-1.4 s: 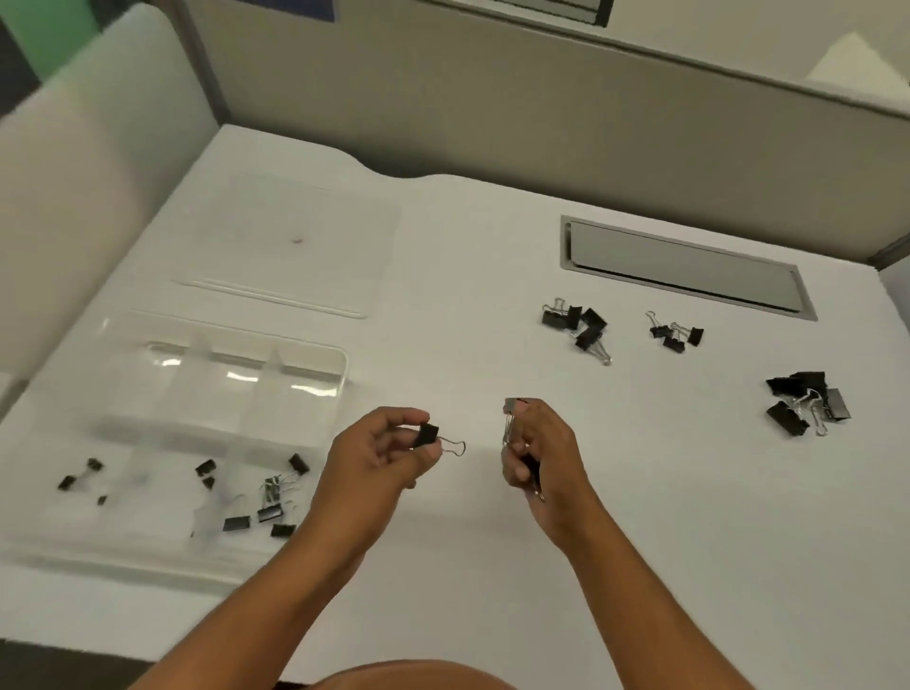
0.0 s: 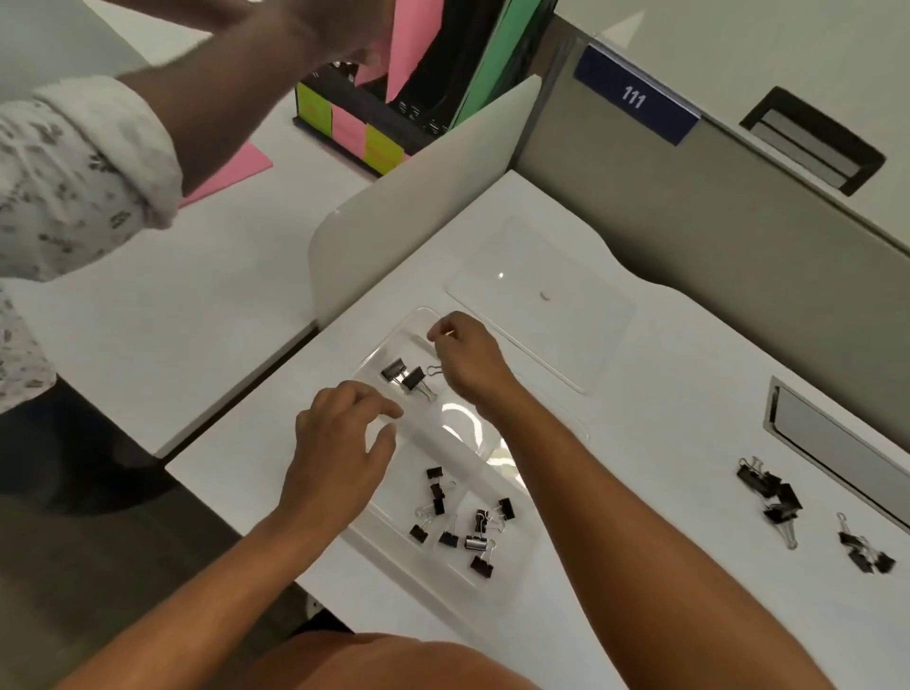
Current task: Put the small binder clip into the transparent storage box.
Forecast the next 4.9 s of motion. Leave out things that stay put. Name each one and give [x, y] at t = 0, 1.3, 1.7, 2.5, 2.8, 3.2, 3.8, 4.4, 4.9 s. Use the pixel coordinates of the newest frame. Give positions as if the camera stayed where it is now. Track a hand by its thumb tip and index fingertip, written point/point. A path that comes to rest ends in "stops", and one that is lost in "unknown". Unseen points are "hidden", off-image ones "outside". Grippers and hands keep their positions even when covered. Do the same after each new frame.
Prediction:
small black binder clip: [883, 562] [883, 562] [883, 562] [832, 562] [851, 574] [851, 589] [842, 575] [723, 538] [459, 418]
small black binder clip: [860, 561] [860, 561] [860, 561] [860, 561] [876, 582] [885, 598] [881, 594] [756, 557] [482, 433]
small black binder clip: [849, 539] [849, 539] [849, 539] [849, 539] [849, 539] [849, 539] [850, 574] [732, 569] [512, 400]
left hand: [390, 429]/[401, 414] [845, 632]/[864, 624] [892, 587]/[889, 568] [878, 583]/[875, 581] [904, 596]/[896, 588] [893, 616]/[899, 609] [902, 609]/[899, 599] [774, 573]/[778, 564] [486, 434]/[482, 425]
right hand: [446, 339]/[431, 337] outside [878, 575]/[885, 552] [899, 570]/[904, 570] [878, 582]/[888, 575] outside/[907, 603] [849, 570]/[849, 565] [752, 566]/[751, 553] [496, 397]/[496, 383]

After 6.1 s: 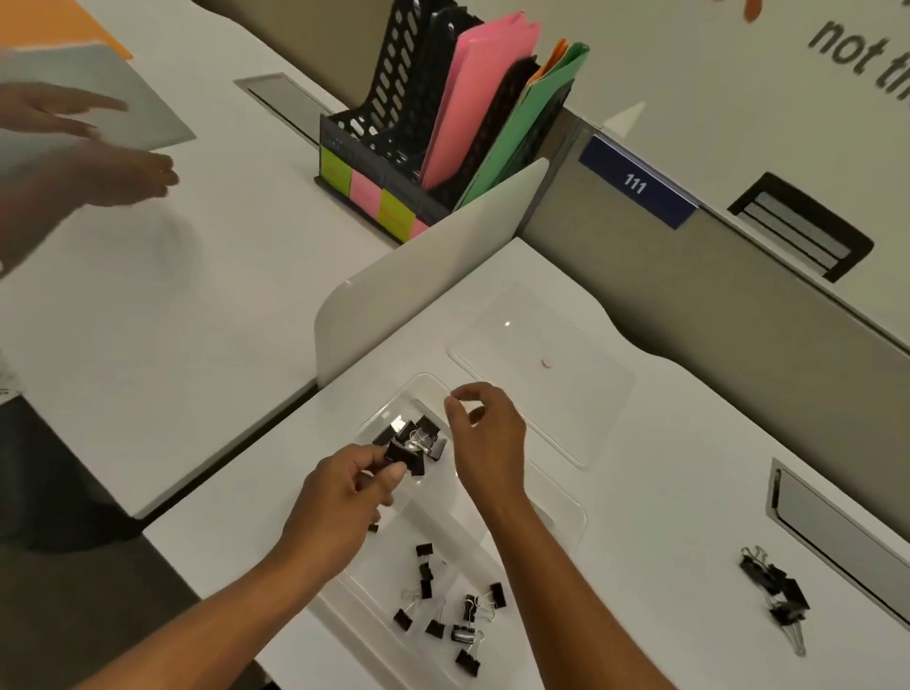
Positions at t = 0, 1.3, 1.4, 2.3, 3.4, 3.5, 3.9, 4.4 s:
small black binder clip: [400, 454] [419, 409] stops
small black binder clip: [415, 464] [438, 428] stops
medium black binder clip: [786, 613] [786, 613] [786, 613] [784, 613] [737, 660] [739, 668] [671, 664] [467, 469]
medium black binder clip: hidden hidden hidden hidden [815, 667] outside outside [518, 631]
left hand: [399, 462]/[400, 457] [549, 551]/[566, 525] [615, 586]/[635, 564] [775, 626]/[800, 607] outside/[772, 665] outside/[775, 679] outside/[708, 672] [497, 475]/[490, 473]
right hand: [457, 397]/[453, 395] [592, 541]/[610, 504] [656, 582]/[672, 548] [788, 621]/[805, 596] [814, 656]/[818, 646] outside/[810, 670] outside [529, 647]/[511, 605]

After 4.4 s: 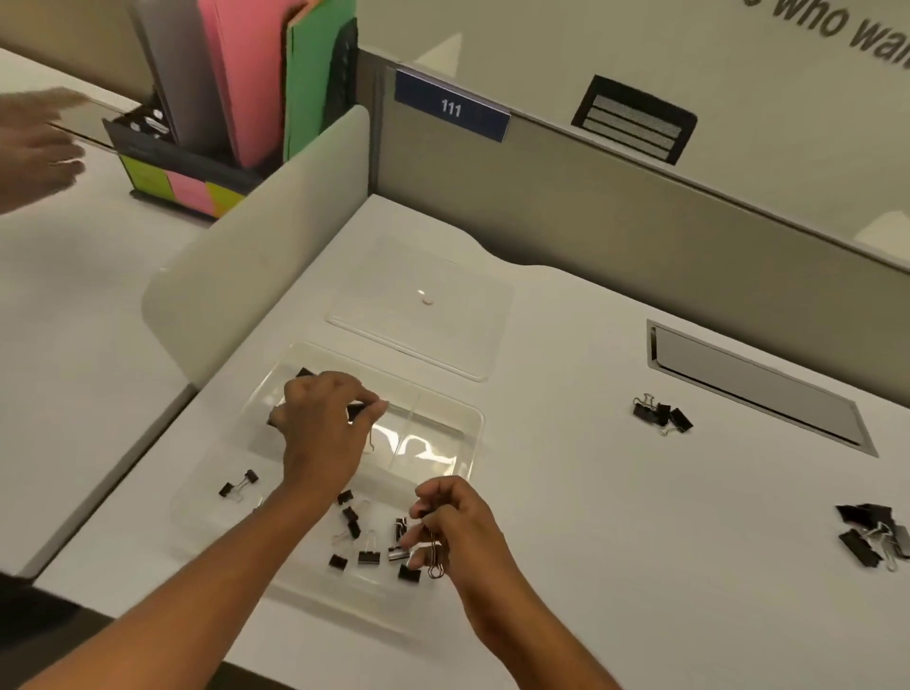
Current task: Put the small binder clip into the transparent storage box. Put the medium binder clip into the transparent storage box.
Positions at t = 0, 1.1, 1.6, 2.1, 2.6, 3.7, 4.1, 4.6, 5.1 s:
medium black binder clip: [429, 524] [379, 434] stops
medium black binder clip: [644, 413] [644, 413] [644, 413] hidden hidden [652, 413] [636, 398] [460, 409] [301, 426]
medium black binder clip: [663, 414] [663, 414] [663, 414] [663, 414] [658, 416] hidden hidden [482, 415] [339, 417]
medium black binder clip: [681, 420] [681, 420] [681, 420] [681, 420] hidden [684, 412] [697, 406] [532, 416] [325, 393]
left hand: [382, 405]/[376, 405] [364, 432]/[382, 422] [597, 457]/[609, 423] [675, 434]/[671, 401] [659, 424]/[663, 411] [655, 388]/[660, 406] [649, 377]/[648, 389] [488, 409]/[498, 387] [335, 414]/[331, 394]
right hand: [436, 530]/[411, 503] [429, 422]/[415, 395] [620, 463]/[618, 436] [701, 447]/[699, 417] [689, 431]/[670, 400] [663, 423]/[656, 406] [658, 415]/[653, 420] [513, 421]/[500, 456] [372, 390]/[381, 409]

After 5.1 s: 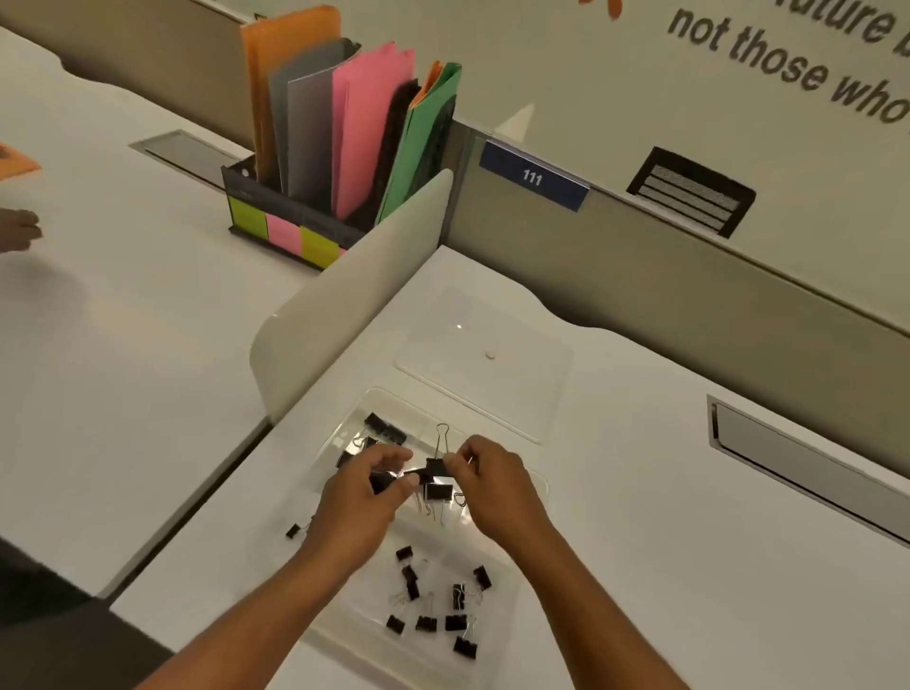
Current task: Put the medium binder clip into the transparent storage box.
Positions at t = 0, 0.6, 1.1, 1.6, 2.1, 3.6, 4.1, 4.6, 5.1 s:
medium black binder clip: [381, 481] [387, 480] [403, 478] [419, 487] stops
medium black binder clip: [418, 475] [417, 476] [416, 479] [448, 459] [444, 473] hidden hidden hidden hidden
left hand: [415, 472]/[412, 452] [406, 480]/[395, 459] [403, 490]/[399, 449] [395, 488]/[392, 452] [412, 501]/[416, 464] outside outside outside outside
right hand: [449, 450]/[455, 470] [465, 471]/[451, 448] [423, 448]/[419, 439] [443, 459]/[432, 450] [453, 464]/[440, 460] outside outside outside outside

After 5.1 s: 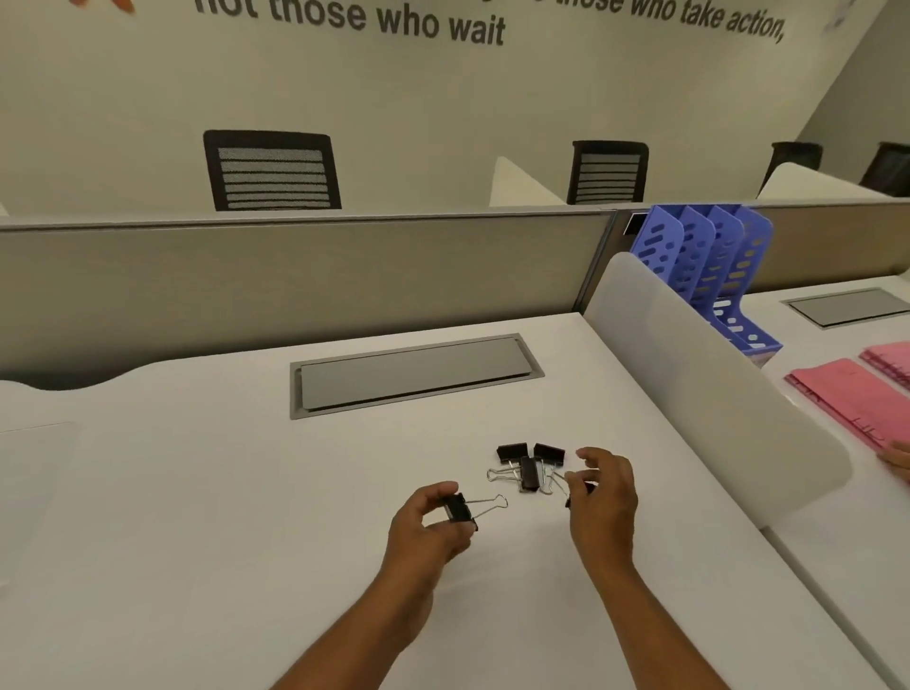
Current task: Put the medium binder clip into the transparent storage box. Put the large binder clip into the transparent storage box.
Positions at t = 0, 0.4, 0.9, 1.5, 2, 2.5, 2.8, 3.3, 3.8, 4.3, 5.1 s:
large black binder clip: [458, 509] [322, 590] outside outside outside outside outside outside outside stops
large black binder clip: [582, 492] [468, 550] outside outside stops
left hand: [470, 530]/[461, 489] [314, 620]/[305, 568] outside outside outside outside outside outside outside/[127, 648] [486, 550]/[493, 499] [499, 503]/[514, 482]
right hand: [576, 477]/[576, 456] [447, 546]/[443, 540] outside outside outside outside outside outside [192, 666]/[178, 638] [520, 524]/[512, 500] [538, 459]/[535, 457]

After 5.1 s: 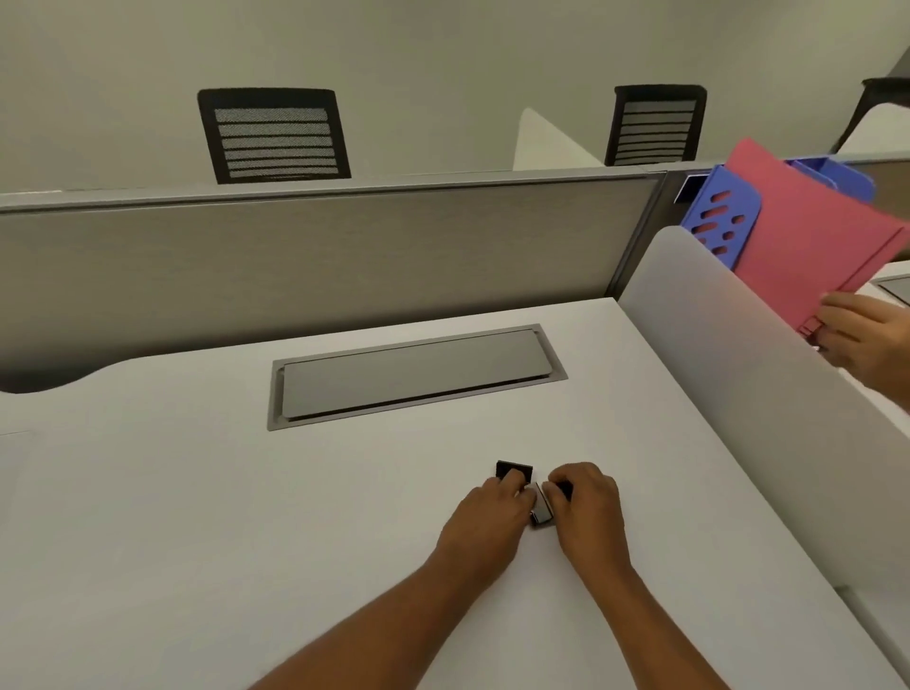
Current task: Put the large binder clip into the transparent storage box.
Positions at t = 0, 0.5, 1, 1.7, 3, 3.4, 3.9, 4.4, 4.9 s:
large black binder clip: [539, 506] [456, 563] outside outside outside stops
large black binder clip: [563, 489] [535, 542] outside outside outside stops
large black binder clip: [513, 471] [513, 471] [513, 471] [513, 471] [513, 471] [513, 471] [513, 471] [500, 512] outside
left hand: [505, 538]/[523, 515] [437, 584]/[435, 564] outside outside outside outside/[275, 650] [450, 580]/[442, 522] [447, 581]/[433, 526] outside
right hand: [554, 488]/[550, 486] [548, 514]/[519, 523] outside outside outside [330, 664]/[320, 637] [490, 496]/[509, 457] [484, 507]/[479, 493] outside/[239, 688]

